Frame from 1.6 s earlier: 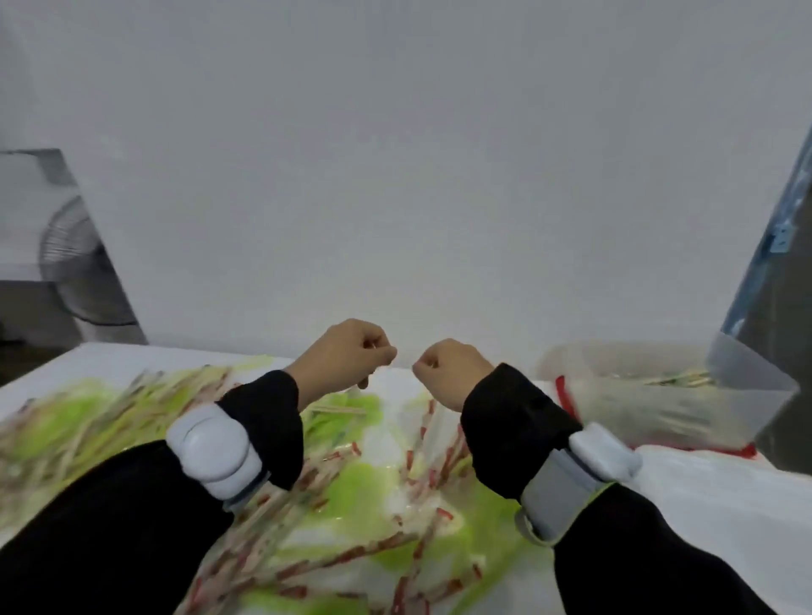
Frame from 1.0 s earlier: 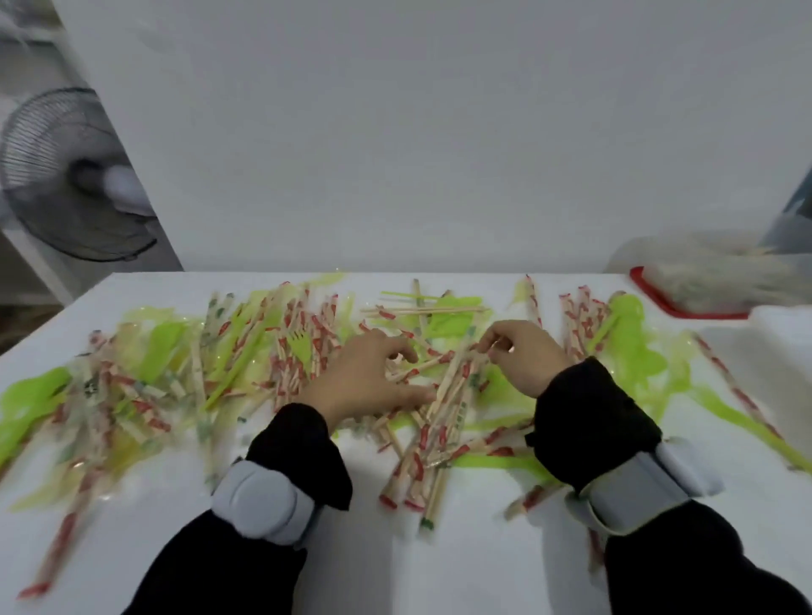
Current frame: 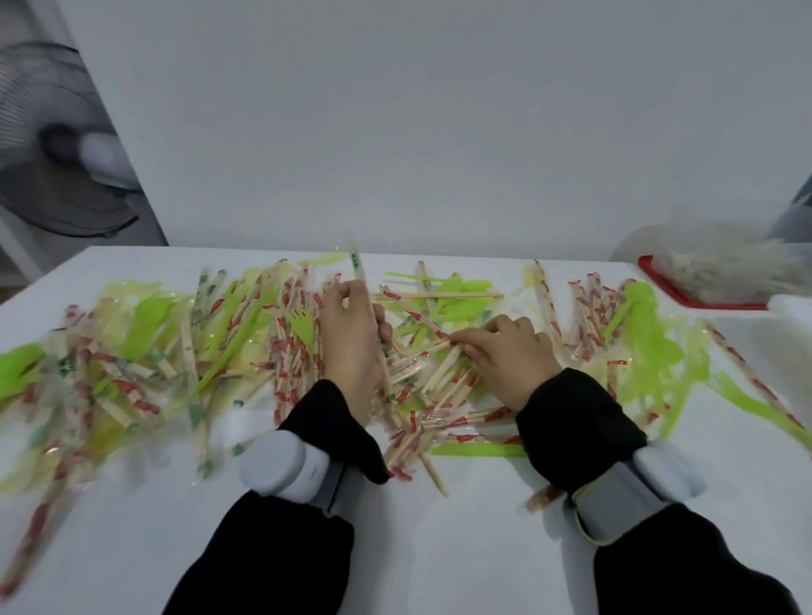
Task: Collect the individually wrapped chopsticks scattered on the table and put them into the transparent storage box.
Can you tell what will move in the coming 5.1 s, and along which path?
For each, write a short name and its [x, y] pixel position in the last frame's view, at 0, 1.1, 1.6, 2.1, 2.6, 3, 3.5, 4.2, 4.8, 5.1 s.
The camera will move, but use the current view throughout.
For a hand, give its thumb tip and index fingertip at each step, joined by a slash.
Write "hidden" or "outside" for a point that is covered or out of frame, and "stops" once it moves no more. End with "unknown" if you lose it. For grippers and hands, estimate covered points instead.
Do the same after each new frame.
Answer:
thick bundle of green-printed wrapped chopsticks: [372, 323] [306, 324] [314, 311] [325, 315] [348, 317] [353, 321] [362, 319] [317, 323] [357, 322] [388, 315]
few green-printed wrapped chopsticks: hidden [362, 390] [379, 273] [403, 284] [426, 295] [376, 316] [386, 327] [389, 330] [478, 215] [519, 191]
left hand: [358, 286]/[370, 288] [297, 286]/[292, 283] [317, 262]/[319, 273] [338, 334]/[330, 318] [366, 342]/[352, 316] [361, 346]/[339, 304] [358, 348]/[354, 321] [330, 328]/[296, 297] [359, 312]/[361, 295] [400, 271]/[400, 278]
right hand: [467, 335]/[449, 324] [386, 376]/[375, 377] [407, 301]/[403, 299] [401, 342]/[402, 346] [428, 299]/[428, 302] [391, 339]/[395, 339] [399, 354]/[422, 361] [422, 349]/[433, 351] [484, 258]/[475, 271] [507, 224]/[500, 236]

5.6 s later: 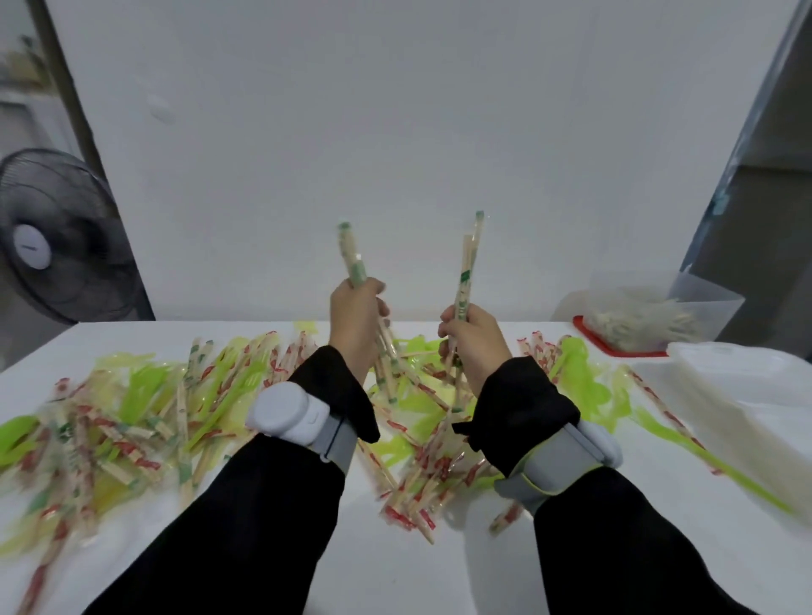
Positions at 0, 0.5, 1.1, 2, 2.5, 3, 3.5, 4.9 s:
thick bundle of green-printed wrapped chopsticks: [368, 311] [432, 334] [503, 321] [445, 376] [433, 357] [444, 332] [435, 306] [373, 321]
left hand: [377, 285]/[380, 283] [446, 299]/[454, 319] [415, 330]/[415, 340] [390, 380]/[383, 378] [385, 372]/[382, 367] [359, 302]/[361, 307] [361, 266]/[364, 277] [192, 361]/[191, 371]
right hand: [447, 329]/[440, 321] [427, 315]/[406, 321] [477, 313]/[487, 311] [424, 376]/[428, 371] [413, 378]/[427, 374] [437, 358]/[431, 346] [418, 314]/[412, 313] [342, 320]/[359, 325]

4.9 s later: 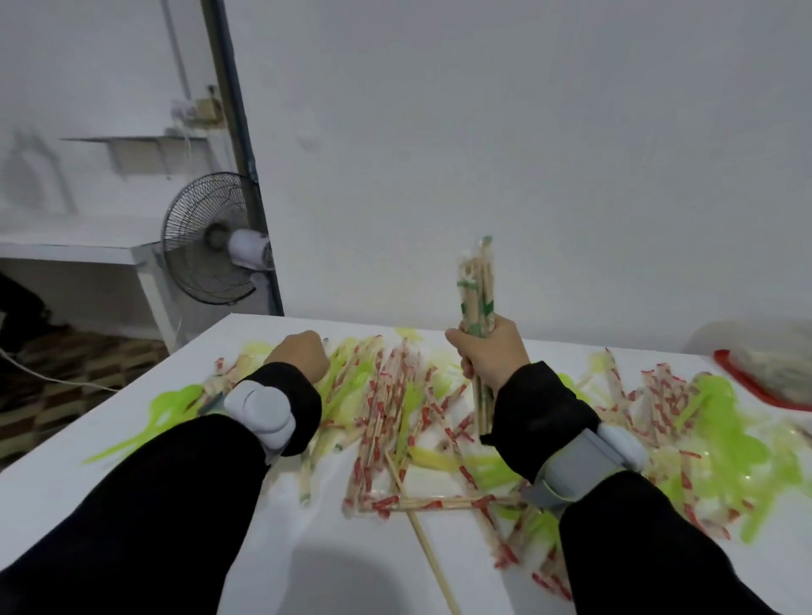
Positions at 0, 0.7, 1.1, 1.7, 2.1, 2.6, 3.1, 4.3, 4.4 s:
thick bundle of green-printed wrapped chopsticks: [480, 336] [455, 349] [465, 314] [449, 310] [341, 391] [376, 393] [459, 375] [434, 372] [436, 375]
two green-printed chopstick packets: hidden [330, 344] [398, 306] [355, 353] hidden hidden hidden hidden hidden
left hand: [313, 355]/[312, 364] [335, 356]/[322, 363] [401, 319]/[409, 318] [358, 282]/[377, 290] [338, 243]/[323, 210] [359, 284]/[388, 290] [384, 410]/[373, 396] [403, 382]/[392, 399] [351, 371]/[348, 387]
right hand: [448, 332]/[465, 339] [423, 346]/[436, 352] [429, 285]/[441, 295] [418, 297]/[422, 299] [314, 388]/[322, 376] [348, 389]/[354, 407] [430, 351]/[436, 367] [407, 345]/[410, 355] [404, 343]/[425, 350]

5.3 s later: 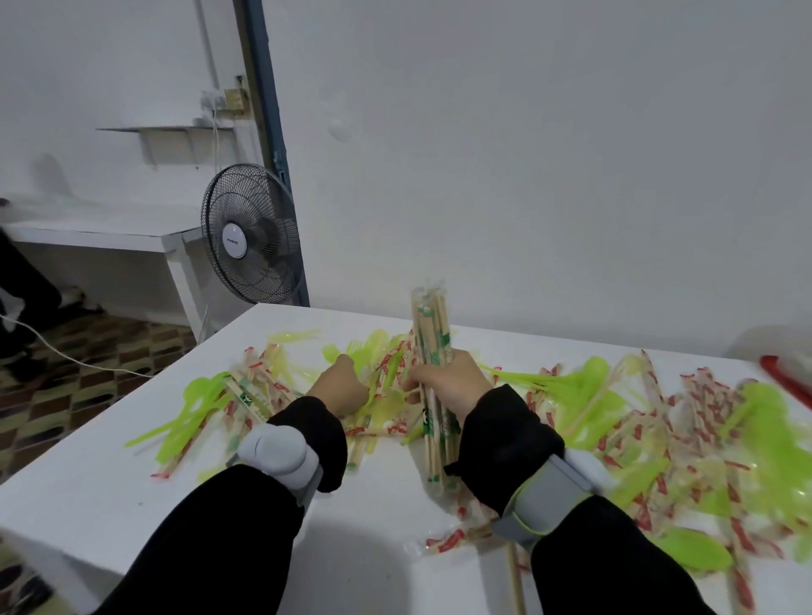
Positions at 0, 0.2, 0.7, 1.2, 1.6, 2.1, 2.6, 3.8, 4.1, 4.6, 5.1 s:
thick bundle of green-printed wrapped chopsticks: [436, 383] [421, 394] [452, 388] [464, 377] [465, 375] [464, 373] [470, 371] [447, 387] [456, 387] [432, 418] [603, 336]
left hand: [351, 391]/[348, 368] [341, 393]/[349, 375] [355, 391]/[357, 394] [364, 387]/[357, 384] [371, 393]/[366, 397] [361, 384]/[362, 387] [394, 387]/[372, 384] [427, 380]/[452, 373] [423, 373]/[430, 326] [466, 320]/[463, 343] [563, 426]/[559, 309]
right hand: [398, 380]/[409, 375] [382, 385]/[402, 367] [429, 375]/[438, 378] [444, 363]/[443, 372] [441, 363]/[442, 372] [438, 361]/[438, 364] [443, 359]/[447, 366] [408, 370]/[422, 364] [421, 372]/[426, 366] [390, 401]/[403, 396] [567, 308]/[566, 322]

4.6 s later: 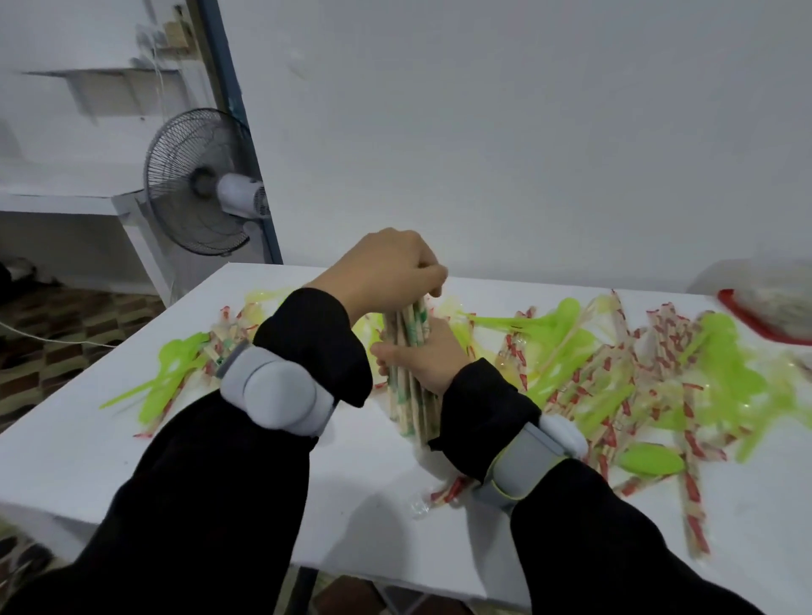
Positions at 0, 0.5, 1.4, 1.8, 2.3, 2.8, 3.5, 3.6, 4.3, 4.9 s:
thick bundle of green-printed wrapped chopsticks: [412, 361] [576, 273] outside outside outside outside hidden hidden hidden hidden
left hand: [442, 263]/[440, 286] [538, 361]/[534, 249] outside outside outside outside/[788, 289] [614, 252]/[598, 253] [548, 271]/[534, 269] [216, 343]/[210, 353] [227, 366]/[224, 362]
right hand: [370, 349]/[383, 343] [542, 247]/[540, 260] outside outside outside outside [640, 247]/[619, 252] [571, 269]/[556, 272] [294, 337]/[285, 343] [334, 341]/[337, 342]

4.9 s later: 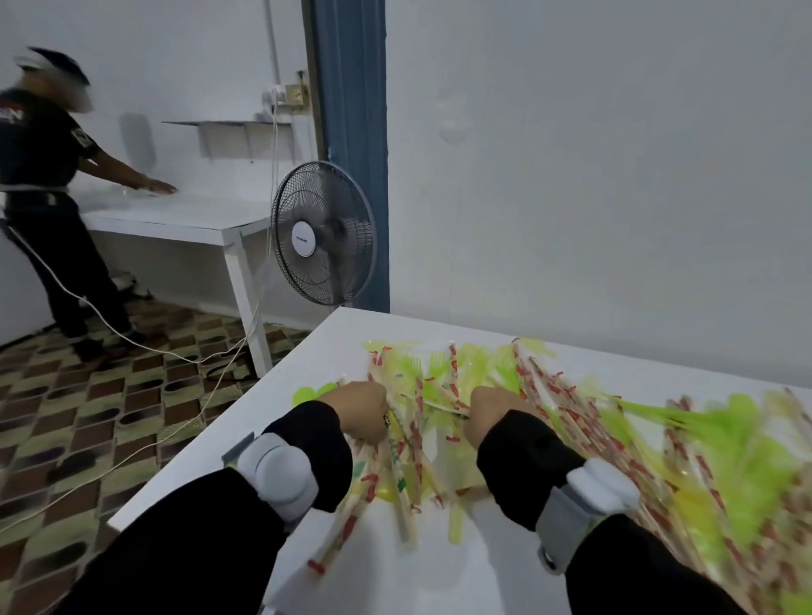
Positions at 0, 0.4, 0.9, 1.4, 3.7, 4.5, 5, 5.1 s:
thin bundle of green-printed wrapped chopsticks: [397, 463] [412, 425] [427, 443] hidden [637, 426] outside outside outside
left hand: [372, 428]/[371, 423] [392, 415]/[377, 381] [431, 418]/[413, 410] [424, 413]/[409, 379] [621, 463]/[644, 483] outside outside outside
right hand: [482, 414]/[479, 414] [544, 407]/[544, 406] [479, 415]/[480, 416] [513, 436]/[501, 436] [651, 375]/[654, 365] outside outside outside

